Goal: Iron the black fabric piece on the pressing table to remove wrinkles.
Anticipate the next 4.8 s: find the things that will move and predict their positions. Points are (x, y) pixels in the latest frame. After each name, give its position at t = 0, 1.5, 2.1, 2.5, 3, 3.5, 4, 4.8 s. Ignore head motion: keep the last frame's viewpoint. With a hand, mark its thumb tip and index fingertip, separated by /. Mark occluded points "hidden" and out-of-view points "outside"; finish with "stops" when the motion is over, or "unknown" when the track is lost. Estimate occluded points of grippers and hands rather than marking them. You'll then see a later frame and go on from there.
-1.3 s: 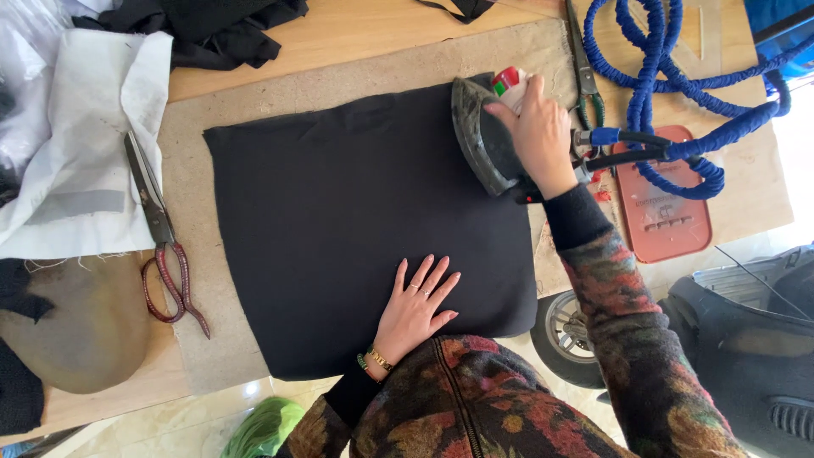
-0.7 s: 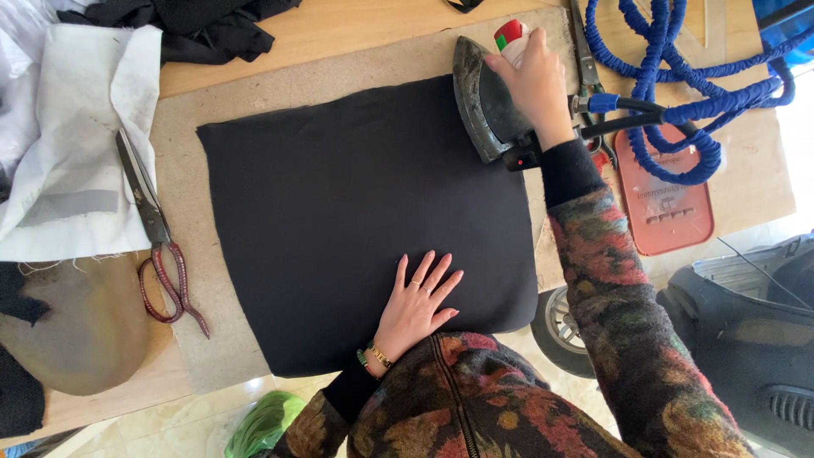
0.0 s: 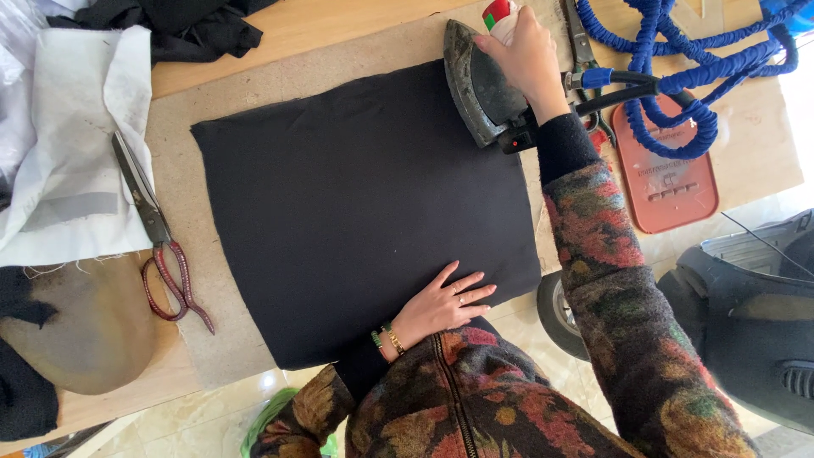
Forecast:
left hand: (471, 313)/(486, 307) (416, 213)/(400, 177) (401, 208)/(379, 172) (401, 207)/(380, 172) (402, 207)/(380, 171) (402, 207)/(380, 171) (402, 208)/(377, 171) (403, 208)/(372, 172)

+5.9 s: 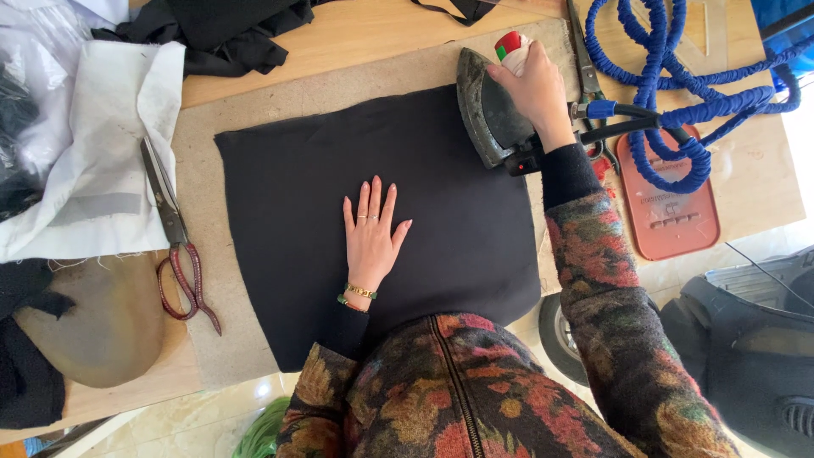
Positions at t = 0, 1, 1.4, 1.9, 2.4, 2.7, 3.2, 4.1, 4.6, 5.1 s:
steam iron with blue hose: (500, 108) (500, 109) (500, 108) (500, 107) (499, 108) (500, 106) (501, 176) (439, 103) stops
left hand: (411, 220)/(394, 185) (412, 222)/(397, 186) (411, 221)/(398, 186) (411, 221)/(398, 186) (410, 221)/(397, 185) (410, 221)/(397, 185) (411, 220)/(386, 187) (409, 219)/(387, 193) (409, 218)/(391, 185) (436, 232)/(422, 191)
right hand: (490, 66)/(523, 65) (491, 67)/(522, 65) (491, 67)/(522, 65) (491, 64)/(521, 65) (492, 64)/(523, 68) (492, 64)/(518, 67) (485, 176)/(500, 146) (423, 92)/(436, 65) (423, 96)/(435, 66) (409, 81)/(439, 68)

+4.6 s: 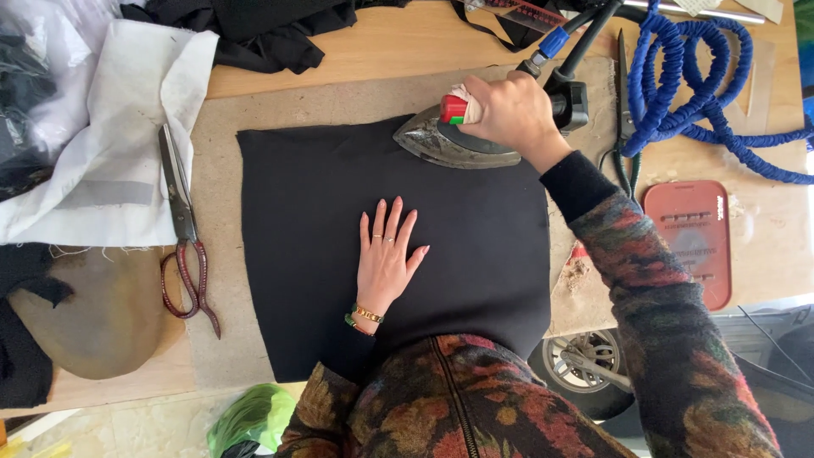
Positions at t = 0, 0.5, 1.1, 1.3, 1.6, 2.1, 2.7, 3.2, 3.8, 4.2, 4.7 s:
steam iron with blue hose: (474, 130) (474, 131) (473, 131) (474, 130) (474, 129) (473, 128) (474, 128) (477, 122) (484, 182) stops
left hand: (427, 247)/(414, 211) (452, 263)/(445, 221) (469, 282)/(473, 238) (469, 281)/(473, 238) (469, 281)/(473, 238) (469, 280)/(473, 237) (469, 278)/(473, 237) (468, 278)/(472, 238) (470, 278)/(478, 252) stops
right hand: (458, 123)/(477, 95) (448, 108)/(482, 100) (449, 105)/(480, 96) (448, 106)/(480, 96) (447, 103)/(479, 96) (443, 103)/(480, 96) (445, 101)/(482, 98) (460, 91)/(486, 88) (472, 174)/(489, 159) (466, 174)/(483, 160) (472, 167)/(485, 157)

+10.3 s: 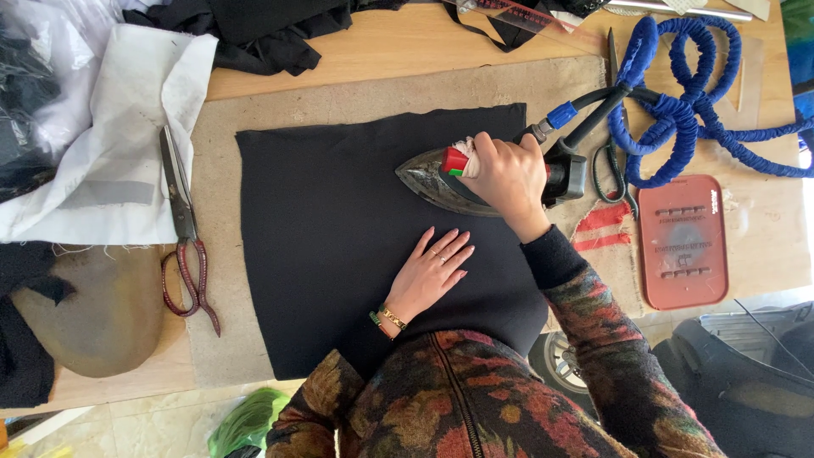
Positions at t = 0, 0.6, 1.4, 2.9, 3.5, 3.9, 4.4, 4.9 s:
right hand: (468, 161)/(481, 151) (468, 164)/(481, 150) (468, 164)/(481, 151) (460, 172)/(475, 153) stops

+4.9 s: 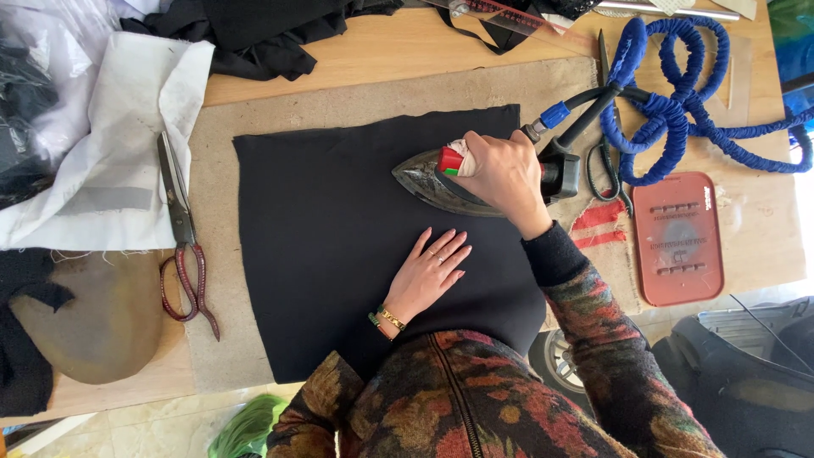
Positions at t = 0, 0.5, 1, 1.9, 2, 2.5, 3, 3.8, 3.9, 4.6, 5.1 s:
steam iron with blue hose: (471, 176) (470, 176) (476, 179) (532, 173) (528, 155) (525, 152) (525, 153) (524, 153) (524, 152) (517, 150) (408, 166)
right hand: (451, 176)/(466, 152) (451, 188)/(464, 152) (458, 177)/(481, 144) (521, 142)/(560, 145) (524, 114)/(555, 122) (524, 111)/(545, 121) (526, 109)/(545, 115) (524, 107)/(543, 116) (523, 107)/(543, 115) (514, 108)/(533, 115) (386, 177)/(396, 142)

